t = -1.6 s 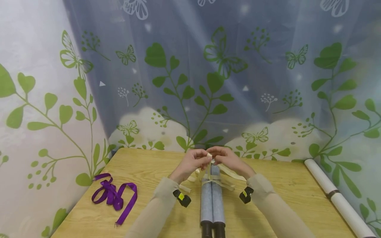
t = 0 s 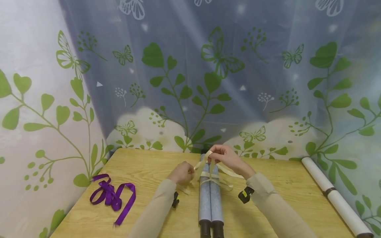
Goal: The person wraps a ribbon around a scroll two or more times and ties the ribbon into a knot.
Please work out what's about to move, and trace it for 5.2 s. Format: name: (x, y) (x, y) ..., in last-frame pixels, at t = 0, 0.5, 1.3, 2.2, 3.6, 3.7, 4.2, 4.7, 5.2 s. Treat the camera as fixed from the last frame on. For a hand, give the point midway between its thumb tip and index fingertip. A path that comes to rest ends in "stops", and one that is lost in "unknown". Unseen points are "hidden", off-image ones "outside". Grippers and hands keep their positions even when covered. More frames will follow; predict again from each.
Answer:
left hand: (194, 172) (199, 153) (200, 145) (206, 155) (206, 153) stops
right hand: (207, 155) (207, 155) (207, 153) (209, 150) (206, 152) (207, 153) (208, 167) (206, 187) (213, 181)

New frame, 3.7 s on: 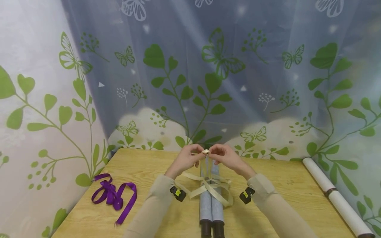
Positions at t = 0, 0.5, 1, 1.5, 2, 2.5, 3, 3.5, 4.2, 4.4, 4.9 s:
right hand: (207, 153) (209, 167) (207, 187) (214, 181) (229, 189) (242, 178) (215, 183) (217, 189) (212, 184) (210, 180) (212, 167)

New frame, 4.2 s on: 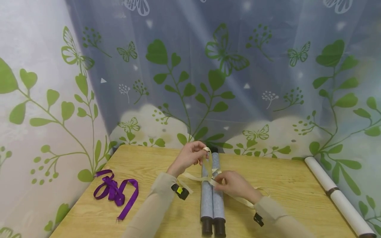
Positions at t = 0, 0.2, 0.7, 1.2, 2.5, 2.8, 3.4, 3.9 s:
left hand: (207, 150) (207, 150) (206, 150) (206, 150) (202, 151) (202, 157) (202, 163) (198, 162)
right hand: (214, 182) (212, 178) (214, 165) (215, 172) (221, 170) (223, 170) (221, 171) (224, 172)

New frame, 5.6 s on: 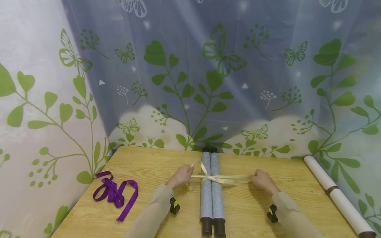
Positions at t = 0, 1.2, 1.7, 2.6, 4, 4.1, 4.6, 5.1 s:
left hand: (192, 169) (191, 159) (193, 156) (182, 176) (162, 165) (164, 165) (190, 172) (202, 176)
right hand: (250, 175) (242, 161) (223, 171) (231, 179) (239, 173) (237, 173) (217, 176) (215, 176)

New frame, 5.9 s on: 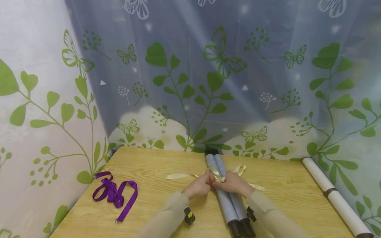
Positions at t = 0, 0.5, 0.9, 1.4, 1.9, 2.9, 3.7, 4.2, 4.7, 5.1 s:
blue-grey double-rolled scroll: (226, 192) (234, 194) (240, 193) (270, 192) (299, 193) (309, 194) stops
cream satin ribbon: (220, 177) (225, 177) (230, 179) (259, 178) (286, 180) (292, 185) (298, 186) (303, 187) stops
left hand: (209, 182) (214, 187) (219, 187) (215, 188) (215, 188) (203, 180) (200, 181) (192, 179) (179, 178) (169, 180)
right hand: (218, 179) (226, 172) (233, 173) (262, 171) (288, 173) (297, 179) unknown

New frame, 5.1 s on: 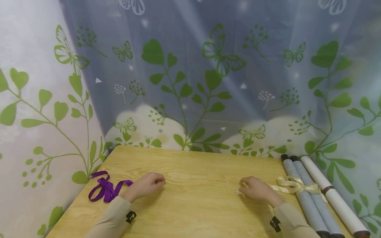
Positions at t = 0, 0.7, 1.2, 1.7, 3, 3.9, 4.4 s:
purple satin ribbon: (110, 191) (107, 188) (108, 189) (117, 188) (183, 199) (189, 181) (189, 188)
left hand: (166, 180) (142, 180) (142, 180) (160, 173) (198, 183) (157, 181) (157, 180)
right hand: (237, 182) (233, 184) (227, 182) (223, 183) (243, 155) (269, 166) unknown

